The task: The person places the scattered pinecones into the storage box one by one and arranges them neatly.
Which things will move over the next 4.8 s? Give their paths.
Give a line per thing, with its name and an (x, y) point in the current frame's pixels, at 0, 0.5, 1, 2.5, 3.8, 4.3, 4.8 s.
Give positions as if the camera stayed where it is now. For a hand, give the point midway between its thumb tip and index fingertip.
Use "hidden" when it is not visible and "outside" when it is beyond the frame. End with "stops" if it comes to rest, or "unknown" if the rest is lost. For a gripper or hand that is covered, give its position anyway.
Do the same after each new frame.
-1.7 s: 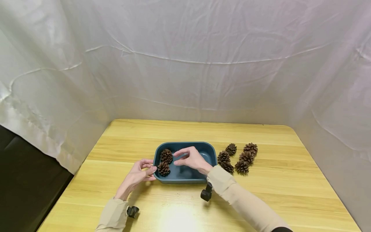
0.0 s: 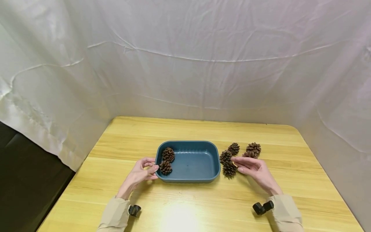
brown pinecone: (230, 170) (230, 170) (230, 170) (228, 170) (230, 169) (232, 165) (233, 161)

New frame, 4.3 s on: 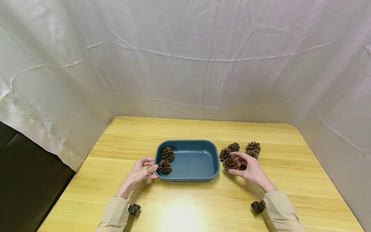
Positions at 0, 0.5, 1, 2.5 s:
brown pinecone: (231, 164) (232, 160) (230, 154) (214, 141)
right hand: (231, 163) (230, 159) (228, 152) (215, 138)

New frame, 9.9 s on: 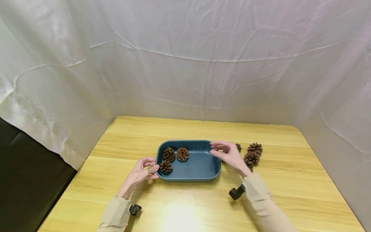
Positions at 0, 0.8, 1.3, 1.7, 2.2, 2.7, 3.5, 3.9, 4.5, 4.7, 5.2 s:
brown pinecone: (248, 166) (248, 166) (248, 166) (248, 166) (245, 167) (242, 168) (242, 169) stops
right hand: (212, 148) (255, 156) (258, 160) (256, 163) (253, 165) (251, 166) (247, 168) (246, 169) (245, 169) (245, 168) (246, 166)

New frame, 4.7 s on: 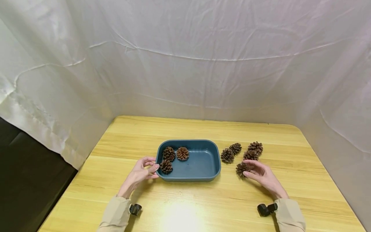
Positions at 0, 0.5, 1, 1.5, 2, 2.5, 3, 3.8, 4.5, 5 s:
brown pinecone: (243, 170) (243, 170) (244, 171) (245, 170) (243, 169) (241, 164) (238, 160) (226, 155) (213, 155) (203, 157)
right hand: (245, 167) (246, 165) (246, 166) (247, 165) (245, 164) (244, 160) (241, 156) (229, 153) (214, 153) (205, 155)

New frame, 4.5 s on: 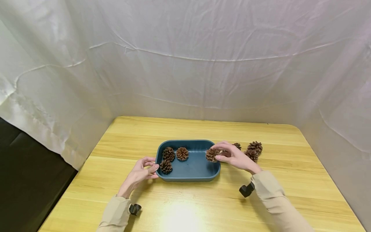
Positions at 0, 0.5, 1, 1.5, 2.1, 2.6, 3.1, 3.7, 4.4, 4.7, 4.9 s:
brown pinecone: (213, 155) (203, 157) (197, 161) (190, 164) (187, 168) (185, 169) (183, 170) stops
right hand: (214, 153) (204, 155) (198, 158) (192, 161) (189, 165) (187, 166) (186, 166) (184, 167) stops

